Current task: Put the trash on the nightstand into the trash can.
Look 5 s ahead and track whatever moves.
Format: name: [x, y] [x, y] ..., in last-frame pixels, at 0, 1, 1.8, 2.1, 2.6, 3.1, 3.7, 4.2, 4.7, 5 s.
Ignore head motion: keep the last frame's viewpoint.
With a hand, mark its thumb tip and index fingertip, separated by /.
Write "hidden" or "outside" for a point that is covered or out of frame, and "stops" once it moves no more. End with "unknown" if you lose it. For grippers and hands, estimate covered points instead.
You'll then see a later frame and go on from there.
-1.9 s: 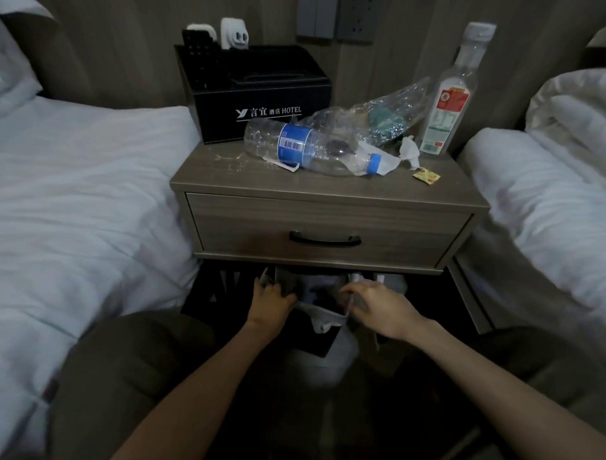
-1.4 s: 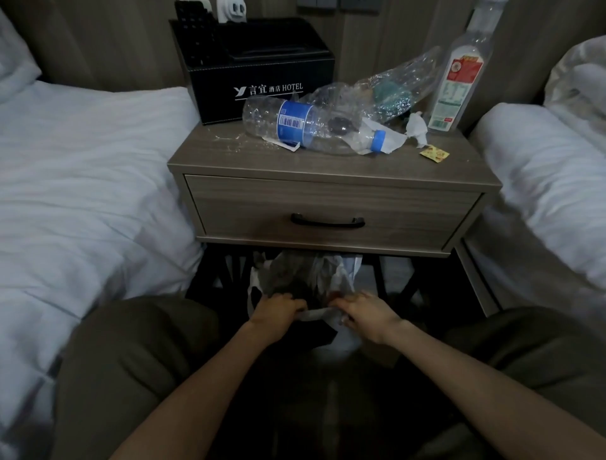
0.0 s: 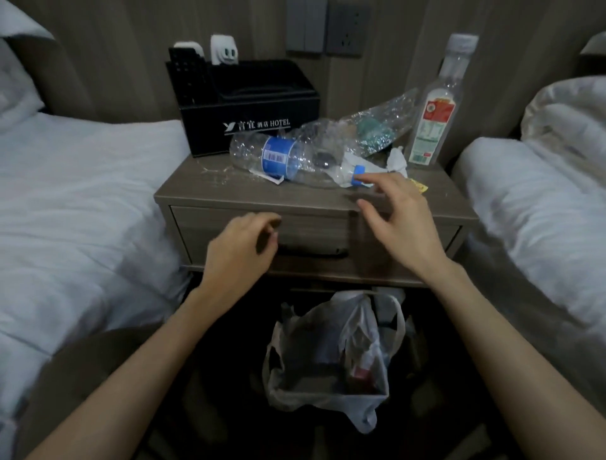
blue-label water bottle: [294, 161] [325, 191] [334, 355] [335, 349] stops
white tissue: [367, 167] [367, 167] [367, 167] [367, 167] [367, 167] [367, 167] [367, 167] [363, 172] [345, 205] [329, 284]
small yellow packet: [419, 186] [419, 186] [419, 186] [419, 186] [419, 186] [399, 201] [413, 184] [372, 183] [378, 185] [348, 264]
left hand: [275, 233]/[277, 215] [293, 231]/[282, 173] [286, 345]/[292, 318] [281, 341]/[284, 327] [280, 338]/[279, 324] [332, 278]/[340, 265] [380, 203]/[373, 188] [359, 192]/[355, 175] [336, 197]/[347, 184] [322, 272]/[332, 262]
right hand: [361, 202]/[358, 177] [411, 147]/[399, 142] [348, 332]/[338, 326] [340, 306]/[331, 297] [400, 190]/[411, 174] [387, 219]/[396, 197] [421, 186]/[412, 183] [376, 180]/[369, 181] [381, 191]/[376, 181] [350, 264]/[346, 259]

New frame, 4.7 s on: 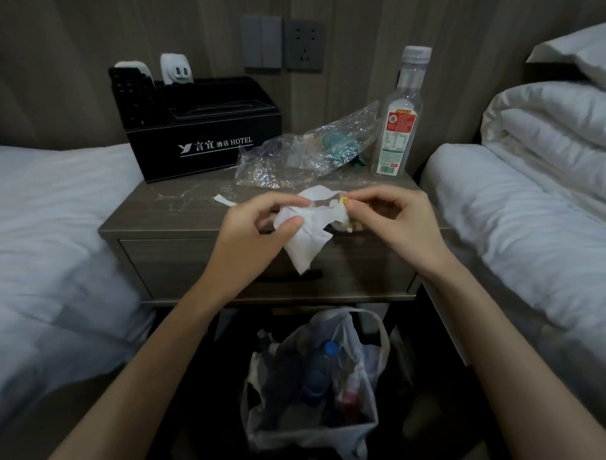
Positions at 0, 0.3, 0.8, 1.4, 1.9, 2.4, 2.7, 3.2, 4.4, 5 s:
white tissue: [309, 228] [300, 313] [292, 406] hidden hidden hidden hidden hidden hidden hidden
small yellow packet: [344, 201] [321, 287] hidden hidden hidden hidden hidden hidden hidden hidden
black plastic spoon: [290, 198] [290, 198] [290, 198] [290, 198] [292, 216] [324, 267] [331, 309] hidden hidden hidden
white paper strip: [225, 200] [225, 200] [225, 200] [225, 200] [244, 224] [279, 310] [297, 366] hidden hidden hidden
crumpled clear plastic wrap: [305, 152] [305, 152] [305, 152] [305, 152] [305, 152] [305, 152] [305, 152] [305, 152] [320, 142] [284, 119]
left hand: [300, 218]/[310, 204] [293, 299]/[303, 287] [291, 303]/[291, 289] [264, 233]/[247, 201] [249, 231]/[252, 221] [286, 301]/[290, 293] [290, 355]/[293, 342] [278, 295]/[284, 272] [288, 180]/[287, 150] [228, 129]/[243, 99]
right hand: [347, 208]/[342, 198] [322, 287]/[319, 282] [315, 299]/[309, 291] [295, 230]/[301, 205] [310, 224]/[311, 216] [341, 273]/[337, 263] [338, 310]/[333, 303] [319, 300]/[312, 284] [375, 118]/[426, 62] [383, 113]/[445, 35]

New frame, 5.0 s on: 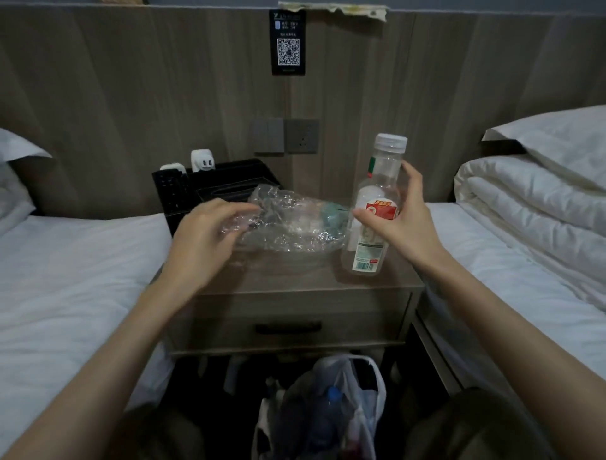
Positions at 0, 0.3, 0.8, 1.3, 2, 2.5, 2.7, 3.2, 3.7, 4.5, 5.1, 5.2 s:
crumpled clear plastic wrap: [287, 221] [266, 342] [306, 401] [316, 397] [297, 426] hidden hidden hidden hidden hidden hidden hidden
red-label bottle with white cap: [375, 209] [353, 302] [344, 370] [352, 381] [327, 396] [297, 423] [294, 425] [292, 427] [294, 434] [289, 412] stops
left hand: [248, 227]/[258, 207] [213, 319]/[248, 313] [296, 385]/[307, 374] [309, 441]/[314, 422] [279, 412]/[289, 382] [273, 451]/[272, 388] [271, 449]/[271, 389] [265, 455]/[267, 384] [265, 445]/[270, 380] [269, 274]/[269, 257] [303, 233]/[302, 216] [301, 232]/[303, 216]
right hand: [356, 213]/[395, 161] [333, 307]/[357, 238] [337, 380]/[349, 334] [346, 387]/[358, 340] [320, 402]/[331, 348] [294, 435]/[300, 389] [290, 433]/[297, 395] [288, 410]/[286, 387] [301, 423]/[287, 400] [328, 269]/[318, 254] [319, 222]/[326, 197] [322, 225]/[326, 202]

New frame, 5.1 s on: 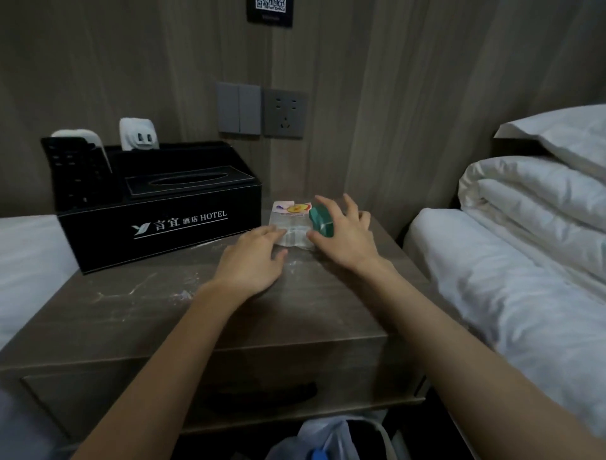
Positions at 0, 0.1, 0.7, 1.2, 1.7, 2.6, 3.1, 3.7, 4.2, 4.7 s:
trash can with white bag liner: [327, 444] [327, 444] [327, 444] [327, 444] [327, 444] [327, 444] [327, 444] outside outside outside
crumpled green wrapper: [322, 221] [321, 223] [360, 213] [363, 214] [382, 295] outside outside outside outside hidden
small clear printed pouch: [292, 224] [292, 224] [290, 225] [294, 226] [271, 292] outside outside stops
left hand: [287, 246]/[284, 222] [284, 245]/[286, 222] [276, 230]/[279, 231] [254, 230]/[254, 229] [181, 286]/[174, 287] outside outside/[253, 456] outside outside outside/[255, 398]
right hand: [309, 231]/[318, 196] [313, 235]/[318, 204] [356, 227]/[353, 193] [351, 225]/[353, 185] [372, 284]/[379, 238] outside/[307, 432] outside outside/[361, 450] outside outside/[360, 423]

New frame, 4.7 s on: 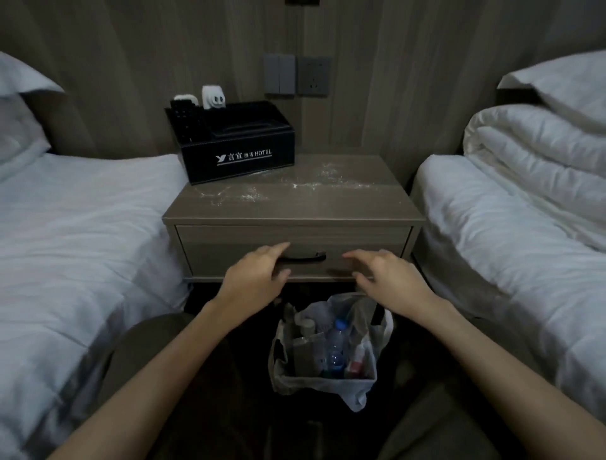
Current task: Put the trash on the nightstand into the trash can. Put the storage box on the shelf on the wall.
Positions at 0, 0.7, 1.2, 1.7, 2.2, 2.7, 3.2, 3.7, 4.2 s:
yellow polka-dot cloth: hidden outside outside outside outside [300, 65] [308, 205] [302, 196] [302, 196]
left hand: [289, 266]/[289, 235] [255, 105]/[252, 70] [287, 94]/[284, 81] [291, 116]/[287, 107] [287, 109]/[282, 98] [300, 76]/[277, 14] [287, 180]/[288, 176] [202, 148]/[176, 124] [200, 160]/[176, 138]
right hand: [354, 272]/[343, 250] [358, 90]/[348, 70] [353, 7]/outside outside outside [325, 48]/[314, 42] [323, 176]/[315, 172] [268, 143]/[258, 127] [241, 157]/[230, 127]

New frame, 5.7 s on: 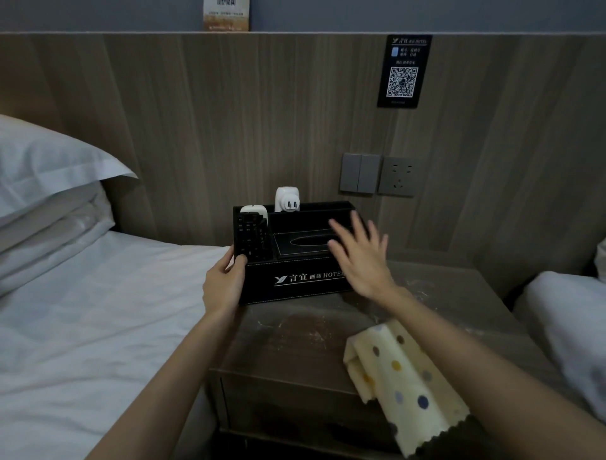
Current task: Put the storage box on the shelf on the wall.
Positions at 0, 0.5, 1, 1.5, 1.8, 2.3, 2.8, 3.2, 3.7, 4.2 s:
black hotel storage box with remotes: [298, 252] [302, 253] [312, 227] [371, 116] [434, 36] outside outside outside outside outside
left hand: [243, 255]/[239, 244] [242, 255]/[239, 242] [272, 258]/[239, 221] [313, 134]/[282, 95] [363, 39]/[330, 0] outside outside outside [379, 2]/outside outside
right hand: [331, 242]/[332, 219] [359, 226]/[356, 230] [384, 199]/[382, 188] [447, 101]/[482, 65] [503, 61]/outside outside outside [491, 13]/outside [468, 14]/outside [480, 33]/outside

